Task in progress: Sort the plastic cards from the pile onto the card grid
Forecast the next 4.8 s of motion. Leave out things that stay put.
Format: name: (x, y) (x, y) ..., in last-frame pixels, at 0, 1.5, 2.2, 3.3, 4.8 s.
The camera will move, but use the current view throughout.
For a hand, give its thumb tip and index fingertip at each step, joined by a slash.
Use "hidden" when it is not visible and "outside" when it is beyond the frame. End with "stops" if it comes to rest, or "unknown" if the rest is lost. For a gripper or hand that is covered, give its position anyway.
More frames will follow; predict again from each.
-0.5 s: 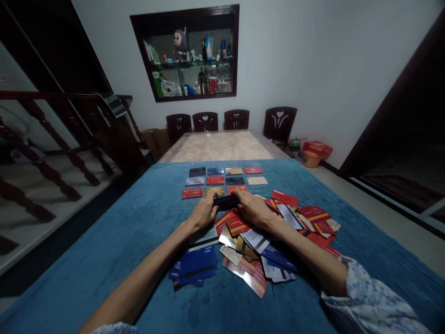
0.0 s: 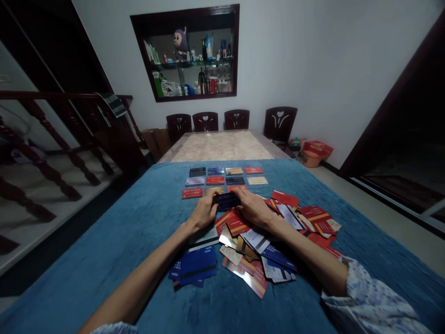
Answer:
stack of blue plastic cards: (227, 200) (226, 196) (219, 180) (216, 170) (216, 170)
left hand: (215, 205)/(220, 196) (216, 205)/(222, 192) (212, 187)/(216, 179) (210, 175)/(212, 171) (209, 175)/(212, 169)
right hand: (238, 207)/(230, 192) (236, 204)/(231, 192) (230, 186)/(227, 178) (224, 175)/(223, 169) (224, 176)/(221, 170)

